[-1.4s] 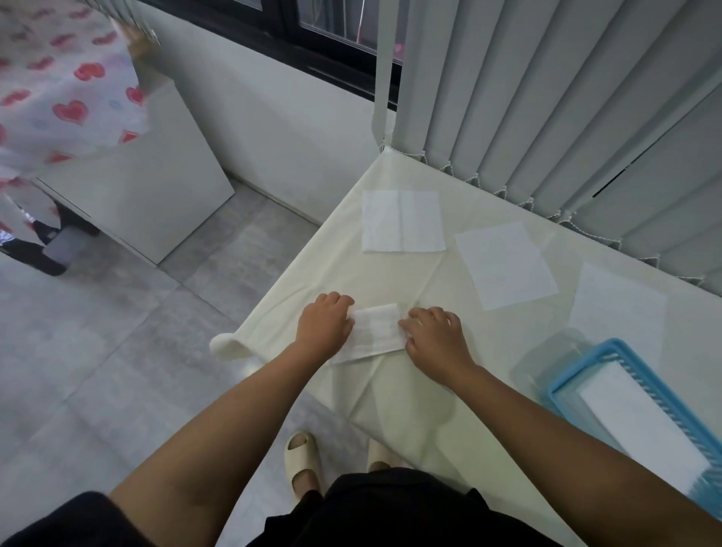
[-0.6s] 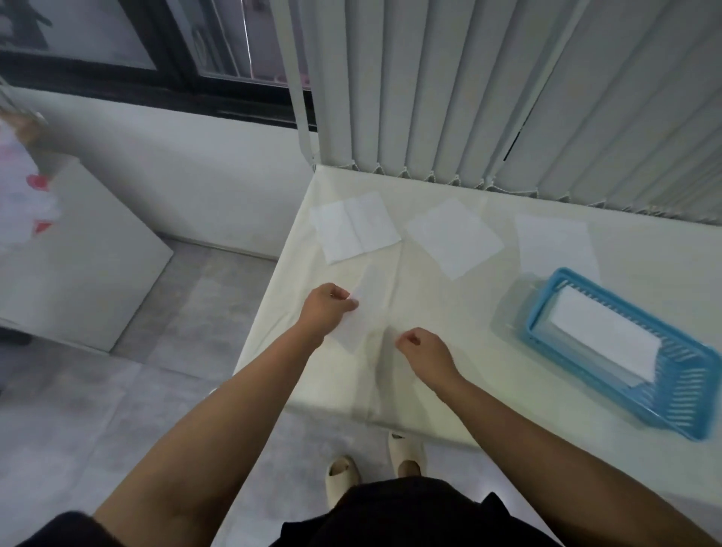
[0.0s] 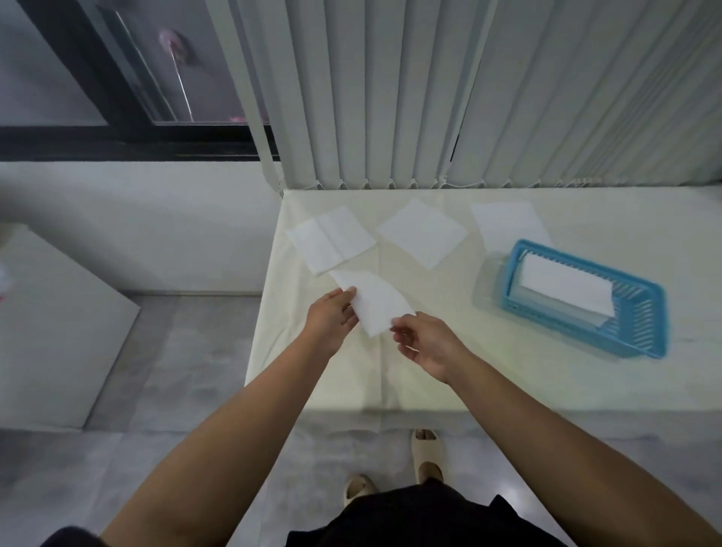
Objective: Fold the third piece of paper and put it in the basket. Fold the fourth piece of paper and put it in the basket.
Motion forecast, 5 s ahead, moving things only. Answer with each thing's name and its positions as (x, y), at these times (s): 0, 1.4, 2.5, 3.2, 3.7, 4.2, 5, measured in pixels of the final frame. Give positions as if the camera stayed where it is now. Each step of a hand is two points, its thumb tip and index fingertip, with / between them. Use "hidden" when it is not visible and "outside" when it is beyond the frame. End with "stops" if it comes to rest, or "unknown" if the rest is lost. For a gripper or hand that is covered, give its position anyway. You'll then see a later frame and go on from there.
white paper napkin: (376, 300) (603, 251) (572, 283) (570, 284) stops
left hand: (356, 291)/(359, 290) (562, 236)/(558, 239) (533, 264)/(528, 267) (527, 261)/(523, 267) (523, 261)/(518, 283) (504, 252)/(508, 261) (396, 254)/(397, 253)
right hand: (393, 325)/(398, 322) (640, 269)/(639, 277) (618, 301)/(619, 304) (619, 299)/(619, 305) (623, 300)/(607, 289) (624, 292)/(621, 278) (482, 242)/(475, 236)

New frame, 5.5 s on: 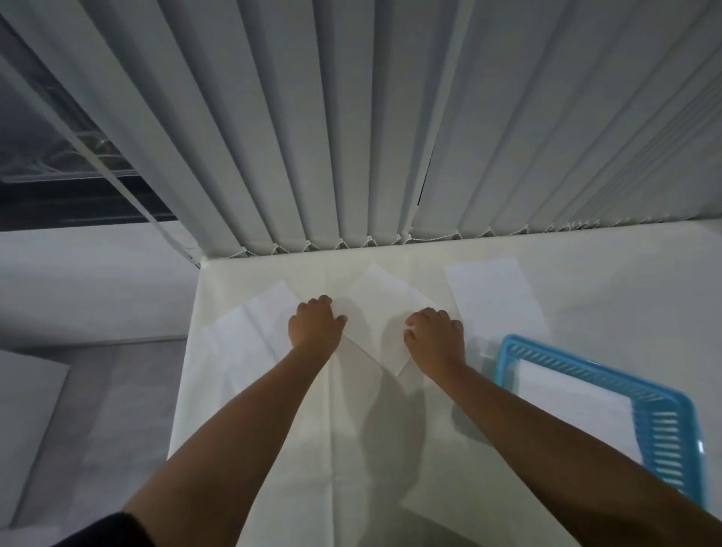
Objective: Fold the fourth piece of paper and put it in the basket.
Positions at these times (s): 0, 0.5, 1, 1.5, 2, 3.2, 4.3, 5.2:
white paper napkin: (381, 316) (378, 319) (375, 312) (386, 326) (385, 332) (408, 326) (576, 385) (559, 397)
left hand: (341, 311)/(327, 299) (332, 312)/(336, 304) (327, 291)/(332, 286) (373, 326)/(363, 325) (361, 317)/(356, 311) (383, 319)/(384, 320) (539, 371)/(527, 357) (523, 401)/(522, 386)
right hand: (412, 326)/(409, 321) (386, 286)/(385, 265) (391, 266)/(386, 268) (419, 326)/(409, 321) (420, 345)/(410, 331) (415, 350)/(418, 364) (648, 436)/(661, 454) (641, 439)/(651, 453)

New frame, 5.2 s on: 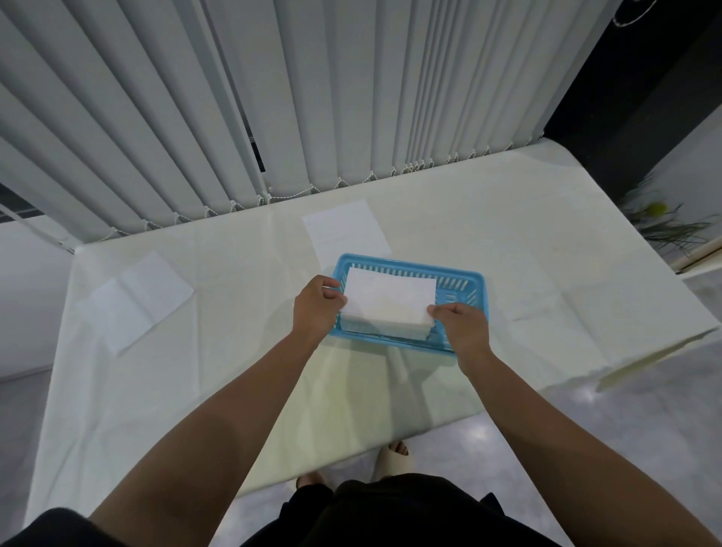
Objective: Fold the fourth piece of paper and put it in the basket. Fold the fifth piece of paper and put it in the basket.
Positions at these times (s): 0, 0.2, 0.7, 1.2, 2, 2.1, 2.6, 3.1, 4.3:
left hand: (340, 296)/(341, 286) (343, 300)/(343, 290) (335, 297)/(340, 289) (350, 281)/(347, 273) (347, 279)/(345, 275) (344, 279)/(347, 280) (260, 278)/(267, 279) (104, 332)/(110, 324) (73, 321)/(79, 314)
right hand: (430, 305)/(434, 313) (431, 307)/(434, 315) (436, 312)/(437, 303) (431, 317)/(420, 317) (429, 321)/(422, 320) (430, 319)/(430, 304) (351, 299)/(352, 269) (163, 333)/(168, 319) (119, 346)/(120, 348)

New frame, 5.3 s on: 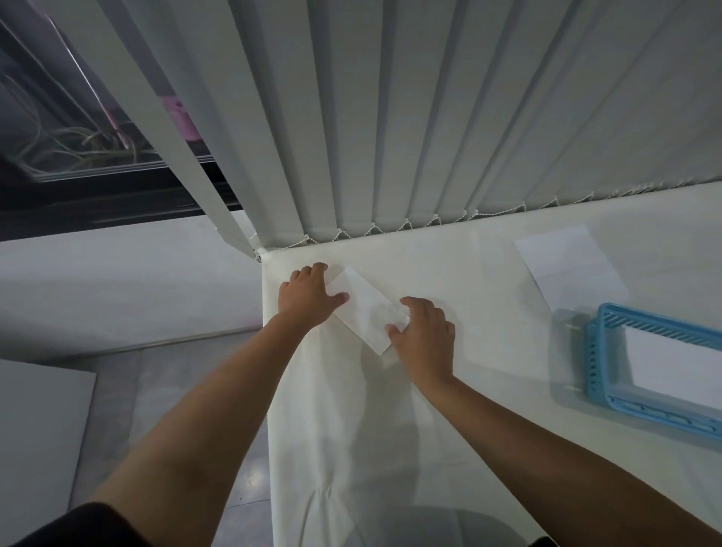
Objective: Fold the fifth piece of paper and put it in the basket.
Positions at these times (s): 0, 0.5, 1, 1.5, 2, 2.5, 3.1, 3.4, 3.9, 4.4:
white paper napkin: (368, 309) (370, 312) (367, 312) (390, 307) (481, 292) (657, 330) (688, 362) (679, 366) (685, 371) (684, 373)
left hand: (346, 291)/(324, 265) (340, 297)/(328, 288) (325, 302)/(319, 288) (365, 285)/(367, 288) (451, 274)/(444, 260) (619, 311)/(607, 296) (654, 354)/(632, 340) (645, 350)/(621, 332) (637, 354)/(622, 337) (627, 350)/(613, 333)
right hand: (391, 327)/(401, 306) (396, 346)/(391, 330) (403, 350)/(395, 335) (401, 343)/(409, 327) (510, 312)/(509, 308) outside outside outside outside outside

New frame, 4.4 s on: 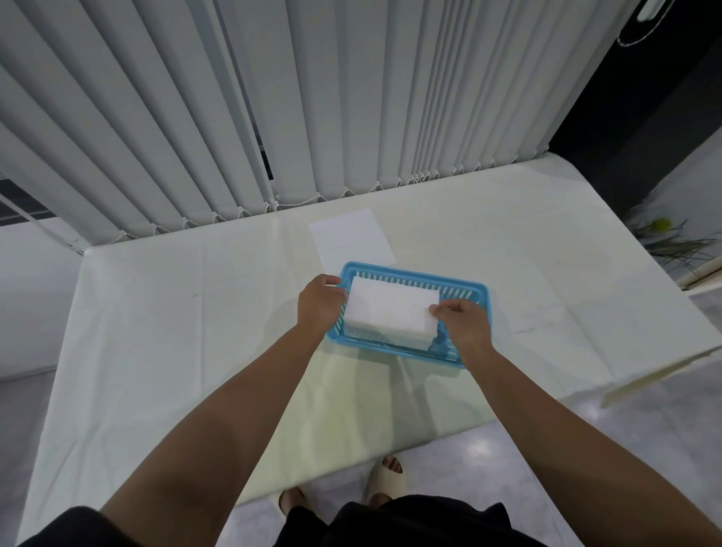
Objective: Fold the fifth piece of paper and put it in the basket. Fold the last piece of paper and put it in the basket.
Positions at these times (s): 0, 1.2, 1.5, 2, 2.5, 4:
left hand: (341, 291)/(339, 281) (323, 275)/(326, 264) (315, 274)/(319, 267) (329, 278)/(327, 270) (326, 262)/(324, 267) (334, 244)/(315, 240)
right hand: (434, 304)/(437, 306) (440, 292)/(444, 279) (413, 262)/(405, 258) (390, 255)/(384, 253) (389, 247)/(385, 253) (376, 233)/(395, 229)

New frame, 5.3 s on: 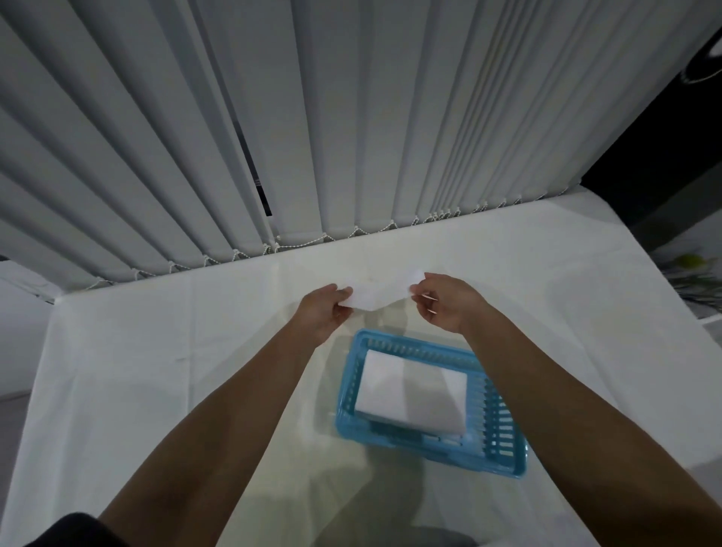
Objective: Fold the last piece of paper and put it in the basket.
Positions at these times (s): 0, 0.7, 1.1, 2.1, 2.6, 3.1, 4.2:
white paper napkin: (381, 292) (406, 351) (416, 380) (413, 391) (413, 392) (412, 393) (415, 359)
blue plastic basket: (431, 403) (431, 403) (431, 403) (431, 403) (431, 403) (431, 403) (432, 372)
left hand: (352, 292)/(347, 288) (361, 343)/(358, 340) (370, 370)/(366, 370) (351, 380)/(358, 375) (351, 380)/(368, 385) (351, 381)/(371, 383) (349, 355)/(368, 355)
right hand: (412, 291)/(420, 275) (459, 355)/(459, 354) (468, 383)/(474, 391) (463, 394)/(466, 399) (477, 405)/(469, 401) (467, 413)/(449, 396) (504, 394)/(511, 379)

